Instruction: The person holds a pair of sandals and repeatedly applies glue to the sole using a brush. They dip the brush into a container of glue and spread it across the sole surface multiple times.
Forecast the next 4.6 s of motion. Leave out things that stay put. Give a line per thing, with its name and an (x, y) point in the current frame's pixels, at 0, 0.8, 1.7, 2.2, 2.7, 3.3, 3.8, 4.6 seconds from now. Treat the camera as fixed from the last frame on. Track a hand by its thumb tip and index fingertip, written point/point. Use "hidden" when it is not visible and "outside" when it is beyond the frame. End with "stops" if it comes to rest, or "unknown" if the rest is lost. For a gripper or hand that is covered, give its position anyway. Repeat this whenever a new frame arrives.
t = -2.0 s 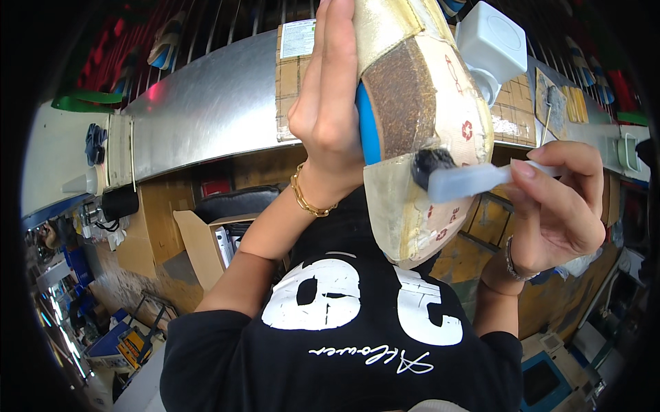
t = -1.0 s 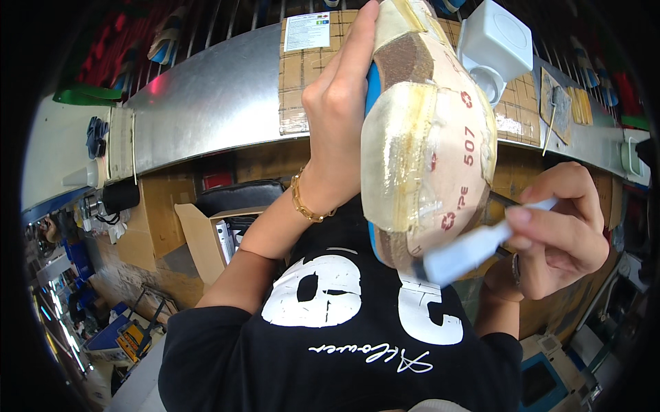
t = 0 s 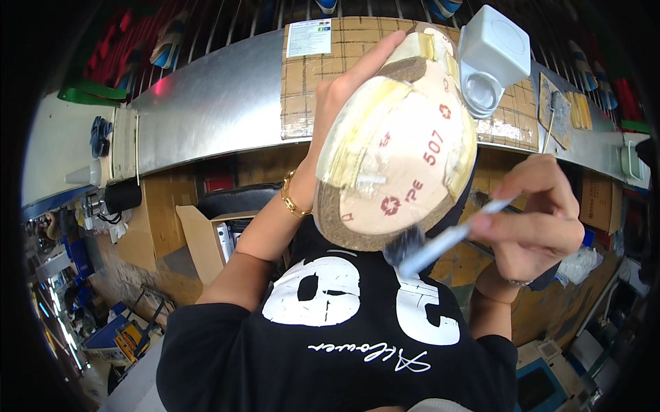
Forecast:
cream-strapped cork sandal on a blue last: (400, 139) (370, 138) (363, 118) (447, 139) (466, 147) (458, 154) (425, 121) (431, 137)
white-handled glue brush with black bristles: (443, 242) (471, 231) (501, 104) (487, 123) (513, 135) (495, 181) (473, 144) (476, 160)
left hand: (411, 104)/(400, 36) (399, 118)/(374, 52) (299, 62)/(374, 73) (392, 76)/(454, 96) (421, 120)/(463, 122) (354, 65)/(475, 97) (330, 31)/(435, 46) (353, 27)/(455, 54)
right hand: (475, 228)/(474, 219) (483, 216)/(490, 198) (513, 110)/(504, 115) (510, 133)/(525, 116) (537, 144)/(553, 127) (516, 184)/(530, 161) (500, 144)/(503, 126) (504, 163)/(510, 140)

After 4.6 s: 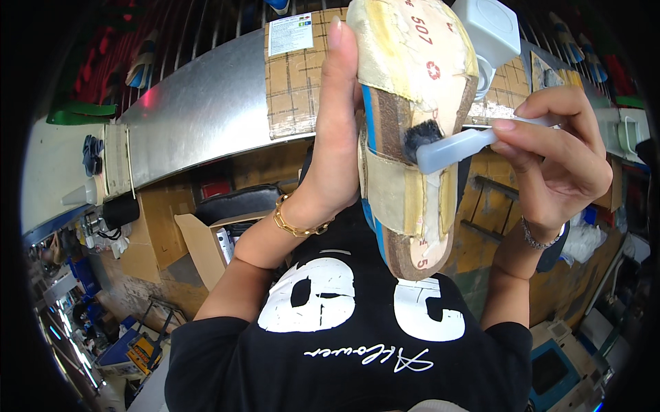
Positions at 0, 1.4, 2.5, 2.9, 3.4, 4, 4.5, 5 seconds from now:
cream-strapped cork sandal on a blue last: (412, 124) (345, 95) (403, 131) (409, 141) (390, 117) (204, 47) (183, 24) (180, 25)
cream-strapped cork sandal on a blue last: (278, 4) (278, 4) (278, 4) (278, 4) (278, 4) (278, 4) (278, 4) outside
white-handled glue brush with black bristles: (464, 143) (440, 157) (433, 218) (440, 221) (425, 227) (490, 87) (477, 108) (490, 98)
left hand: (314, 17)/(432, 34) (201, 61)/outside (380, 25)/(440, 61) (389, 33)/(440, 64) (347, 20)/(401, 38) (177, 51)/(225, 27) (164, 50)/(191, 34) outside
right hand: (495, 145)/(499, 120) (474, 173)/(478, 152) (454, 203)/(450, 189) (456, 200)/(456, 188) (451, 199)/(451, 181) (493, 98)/(499, 85) (485, 116)/(487, 106) (493, 116)/(492, 102)

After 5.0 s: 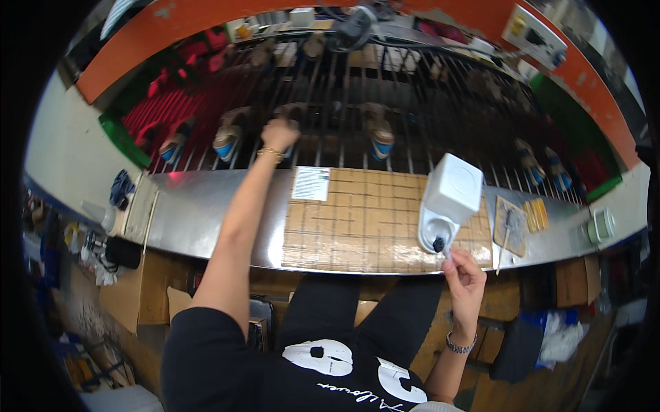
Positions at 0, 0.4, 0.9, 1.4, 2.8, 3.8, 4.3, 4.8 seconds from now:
cream-strapped cork sandal on a blue last: (291, 122) (274, 143) (316, 225) (361, 278) (398, 287) (400, 288) (393, 274) (393, 275)
white-handled glue brush with black bristles: (443, 249) (456, 242) (445, 237) (466, 229) (440, 293) (456, 255) (434, 263) (432, 308)
left hand: (297, 128)/(285, 113) (237, 151)/(286, 150) (320, 260)/(298, 169) (378, 277)/(350, 225) (374, 281)/(387, 256) (378, 275)/(364, 222) (374, 257)/(374, 231) (369, 255)/(374, 222)
right hand: (444, 263)/(445, 252) (468, 254)/(470, 243) (458, 245)/(460, 238) (477, 242)/(481, 230) (464, 291)/(464, 276) (480, 260)/(485, 242) (458, 279)/(463, 264) (447, 308)/(454, 291)

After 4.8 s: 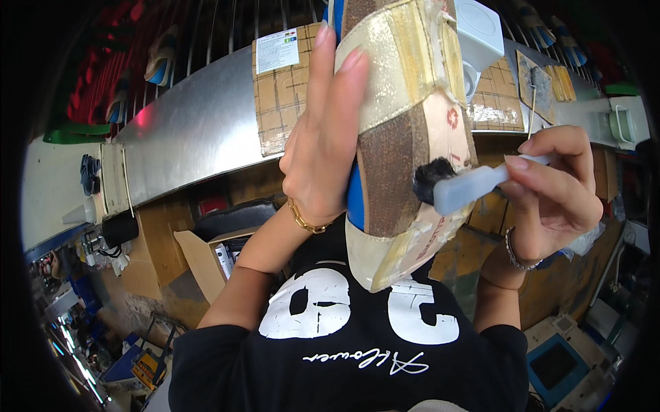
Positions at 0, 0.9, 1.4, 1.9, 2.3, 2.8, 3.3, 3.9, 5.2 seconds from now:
cream-strapped cork sandal on a blue last: (404, 134) (396, 118) (400, 126) (406, 134) (405, 135) (402, 133) (405, 130) (400, 126) (392, 123)
white-handled glue brush with black bristles: (474, 183) (439, 165) (452, 194) (450, 231) (464, 181) (449, 212) (549, 71) (519, 124) (433, 193)
left hand: (363, 110)/(352, 51) (390, 83)/(315, 18) (378, 83)/(316, 14) (404, 97)/(363, 25) (398, 99)/(370, 32) (402, 103)/(371, 29) (403, 109)/(380, 44) (401, 109)/(367, 45) (380, 87)/(349, 28)
right hand: (496, 182)/(508, 156) (473, 176)/(484, 149) (463, 193)/(483, 172) (473, 230)/(482, 206) (488, 180)/(501, 155) (472, 214)/(480, 186) (536, 111)/(504, 100) (505, 166)/(479, 165) (446, 195)/(468, 171)

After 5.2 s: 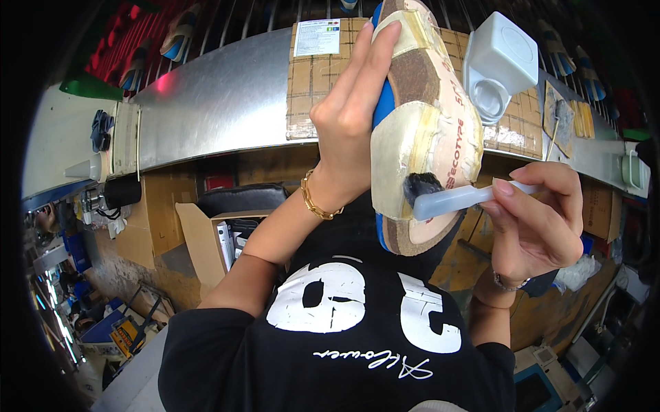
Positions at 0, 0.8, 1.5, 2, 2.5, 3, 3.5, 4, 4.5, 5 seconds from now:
cream-strapped cork sandal on a blue last: (424, 126) (379, 129) (405, 113) (426, 109) (419, 122) (406, 139) (398, 149) (371, 114) (374, 117) (455, 143)
white-handled glue brush with black bristles: (456, 198) (525, 103) (507, 116) (465, 186) (444, 197) (449, 236) (467, 242) (504, 107) (502, 113) (519, 128)
left hand: (417, 89)/(400, 27) (388, 102)/(363, 49) (395, 87)/(382, 37) (417, 82)/(399, 19) (417, 103)/(414, 44) (431, 123)/(428, 67) (423, 131)/(417, 78) (278, 76)/(373, 59) (317, 55)/(407, 71) (404, 80)/(455, 101)
right hand: (466, 202)/(492, 181) (535, 121)/(539, 111) (522, 134)/(525, 122) (479, 201)/(500, 185) (472, 204)/(474, 188) (470, 221)/(473, 207) (475, 233)/(483, 213) (518, 122)/(520, 118) (514, 122)/(511, 127) (537, 142)/(555, 128)

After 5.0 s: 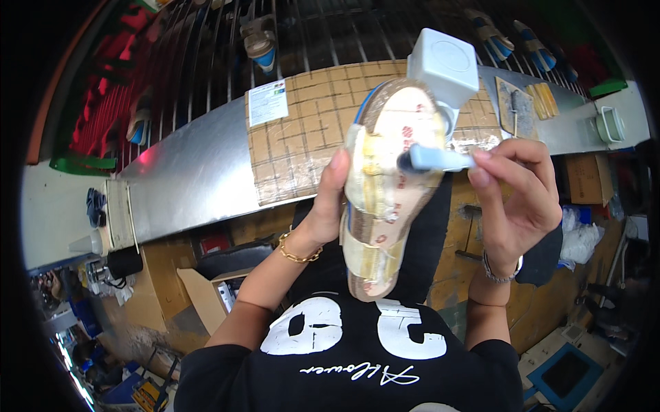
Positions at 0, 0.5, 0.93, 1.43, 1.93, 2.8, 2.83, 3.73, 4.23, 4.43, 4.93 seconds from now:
cream-strapped cork sandal on a blue last: (390, 187) (408, 194) (406, 196) (405, 199) (407, 203) (407, 215) (407, 216) (376, 195) (381, 205) (379, 209) (373, 207)
white-handled glue brush with black bristles: (443, 160) (443, 144) (448, 173) (451, 194) (454, 200) (453, 208) (452, 210) (416, 167) (425, 173) (424, 187) (423, 220)
left hand: (324, 149)/(389, 142) (340, 165)/(411, 162) (342, 167)/(412, 161) (342, 167)/(412, 157) (357, 159)/(425, 152) (347, 150)/(421, 137) (347, 147)/(420, 135) (288, 121)/(387, 107) (293, 119)/(390, 105) (286, 121)/(393, 109) (281, 115)/(391, 103)
right hand: (468, 166)/(481, 149) (480, 158)/(485, 140) (477, 177)/(488, 157) (475, 190)/(484, 168) (481, 195)/(488, 169) (486, 202)/(491, 178) (484, 203)/(489, 178) (452, 179)/(454, 160) (464, 175)/(466, 158) (457, 183)/(458, 166) (457, 210)/(451, 190)

